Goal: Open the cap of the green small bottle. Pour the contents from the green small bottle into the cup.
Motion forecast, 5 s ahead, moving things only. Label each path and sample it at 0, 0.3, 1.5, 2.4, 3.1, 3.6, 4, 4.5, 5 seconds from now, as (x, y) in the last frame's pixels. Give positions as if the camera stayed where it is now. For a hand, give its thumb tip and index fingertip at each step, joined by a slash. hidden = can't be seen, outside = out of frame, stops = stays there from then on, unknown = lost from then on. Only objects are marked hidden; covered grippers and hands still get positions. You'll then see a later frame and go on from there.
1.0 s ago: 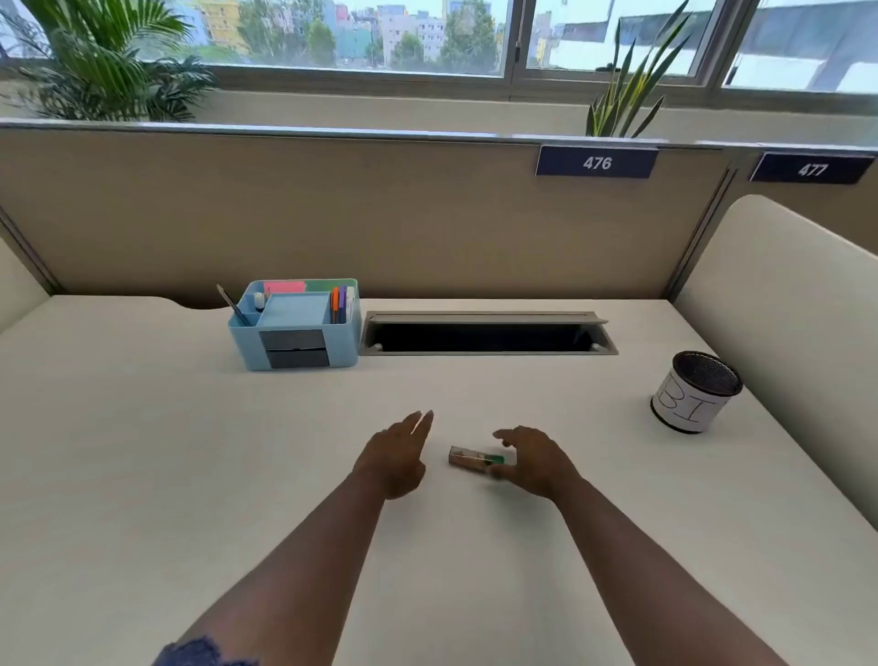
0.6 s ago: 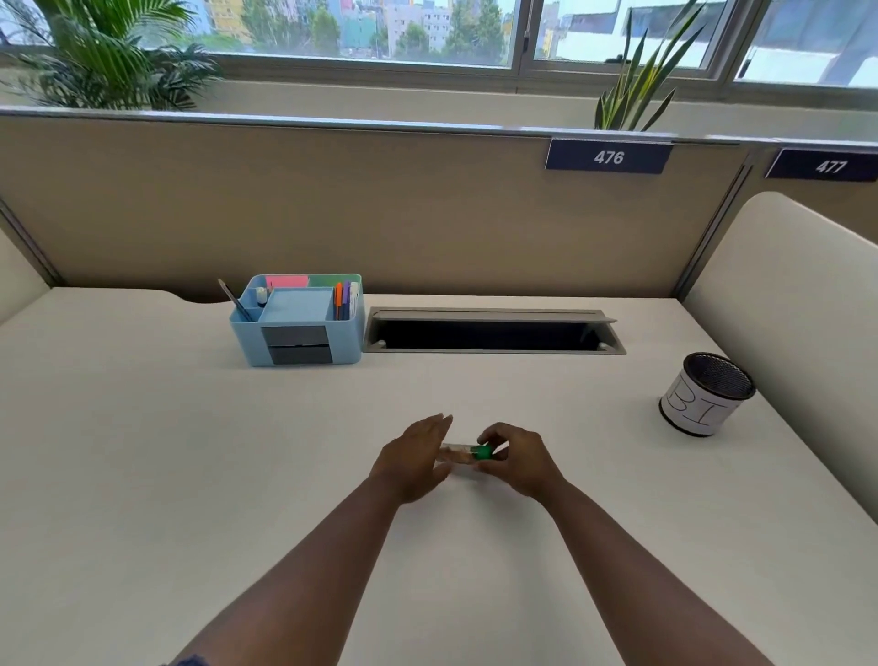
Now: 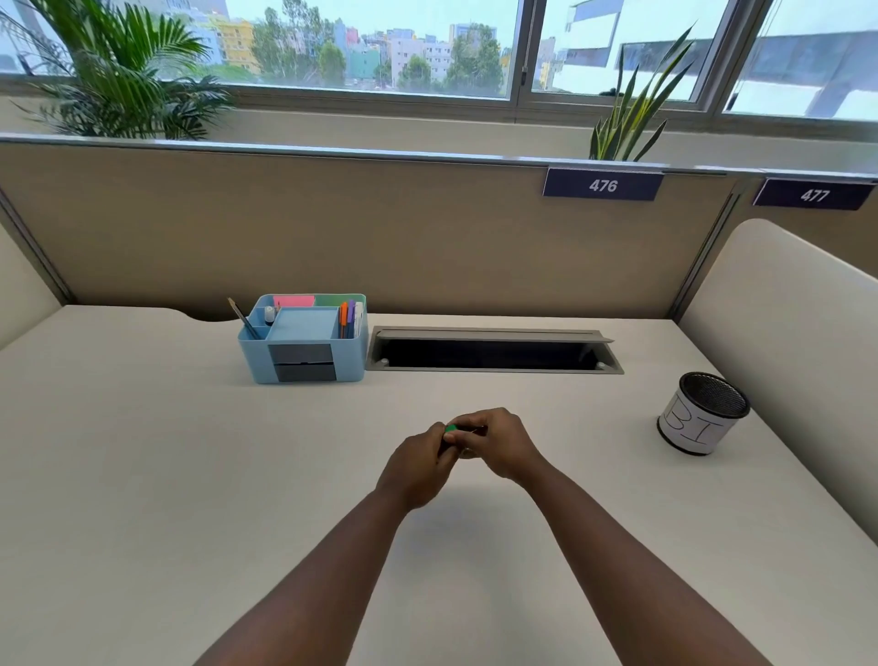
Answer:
small clear bottle: (446, 450) (438, 439) (446, 438) (630, 401) (733, 409) (740, 406) (739, 401) (746, 399) (711, 377)
green bottle cap: (450, 428) (449, 424) (493, 481) hidden hidden (499, 476) stops
left hand: (455, 437)/(451, 440) (455, 436)/(442, 450) (459, 436)/(452, 418) (610, 413)/(593, 382) (671, 436)/(694, 392) (663, 433)/(693, 390) (660, 433)/(695, 392) (659, 432)/(695, 390) (685, 402)/(672, 379)
right hand: (447, 434)/(445, 430) (448, 430)/(445, 422) (490, 489)/(497, 463) (639, 422)/(633, 407) (746, 421)/(754, 418) (748, 414)/(763, 402) (741, 405)/(775, 388) (746, 402)/(772, 384) (731, 398)/(737, 392)

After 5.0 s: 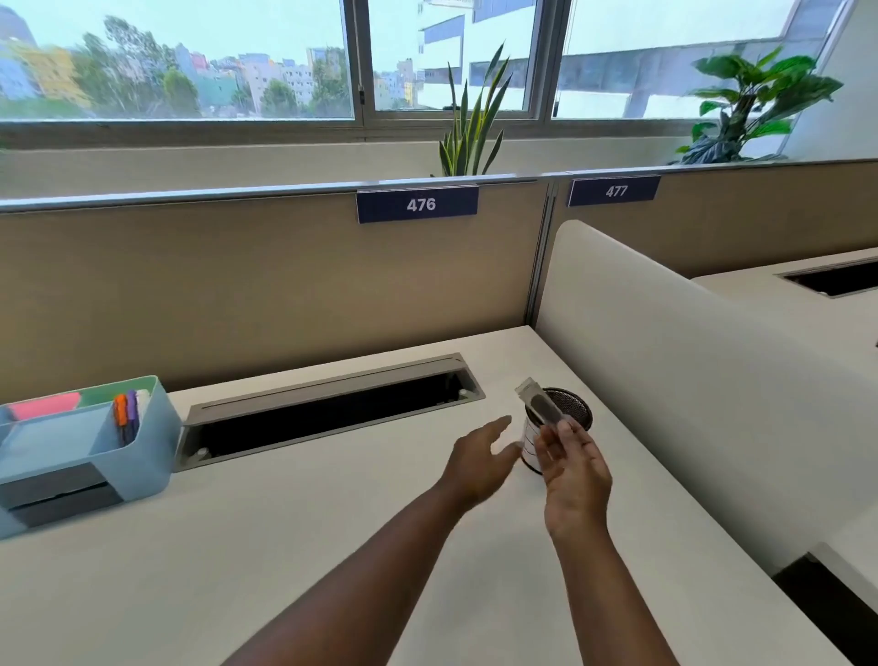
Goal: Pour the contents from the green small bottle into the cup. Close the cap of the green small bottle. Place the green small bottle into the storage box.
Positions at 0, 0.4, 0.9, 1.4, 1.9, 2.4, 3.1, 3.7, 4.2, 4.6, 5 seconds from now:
small clear bottle: (540, 404) (374, 434) (247, 464) (195, 471) (207, 482) (205, 483) (179, 493) (185, 500) (181, 493) (105, 493) (40, 472)
green bottle cap: (331, 590) (331, 590) (325, 601) (308, 519) (254, 455) (200, 451) (197, 484) (207, 488) (201, 472) (137, 465) (65, 445)
left hand: (519, 440)/(508, 411) (390, 444)/(396, 438) (271, 464)/(260, 463) (220, 479)/(211, 478) (212, 505)/(221, 489) (205, 503)/(227, 488) (202, 501)/(206, 474) (212, 506)/(208, 488) (185, 500)/(207, 490) (1, 574)/outside outside
right hand: (561, 424)/(564, 418) (405, 456)/(390, 447) (327, 612)/(309, 575) (306, 525)/(302, 505) (251, 451)/(241, 417) (215, 449)/(203, 439) (201, 467)/(206, 472) (205, 484)/(211, 486) (201, 491)/(203, 464) (126, 477)/(144, 449) (58, 458)/(76, 433)

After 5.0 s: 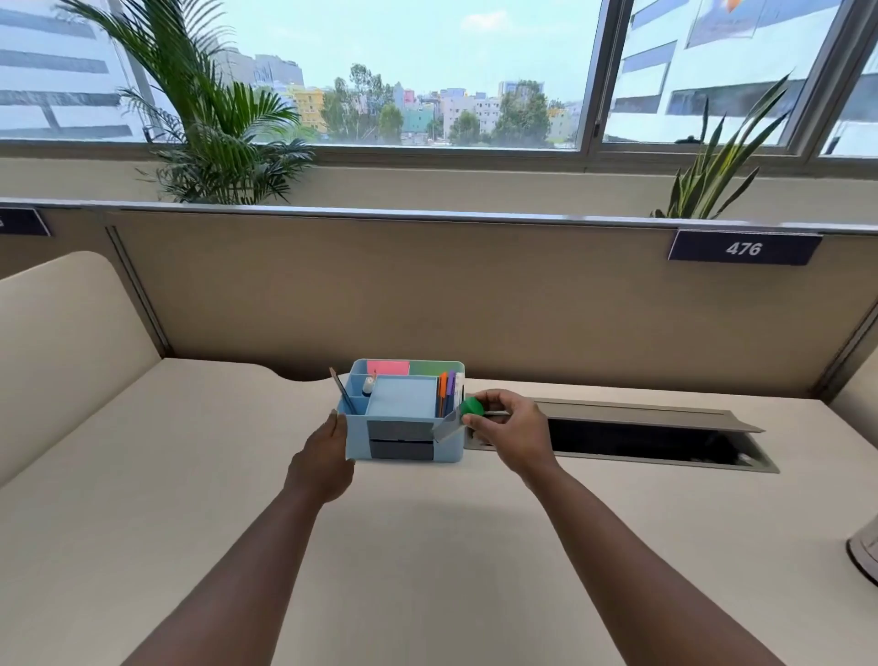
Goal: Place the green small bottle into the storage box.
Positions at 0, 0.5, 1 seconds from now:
small clear bottle: (450, 424) (382, 403) (352, 411)
green bottle cap: (472, 409) (398, 389) (358, 404)
left hand: (350, 454)/(339, 406) (332, 459)/(343, 405) (339, 466)/(342, 405)
right hand: (465, 418)/(472, 401) (395, 397)/(395, 376) (358, 409)/(359, 389)

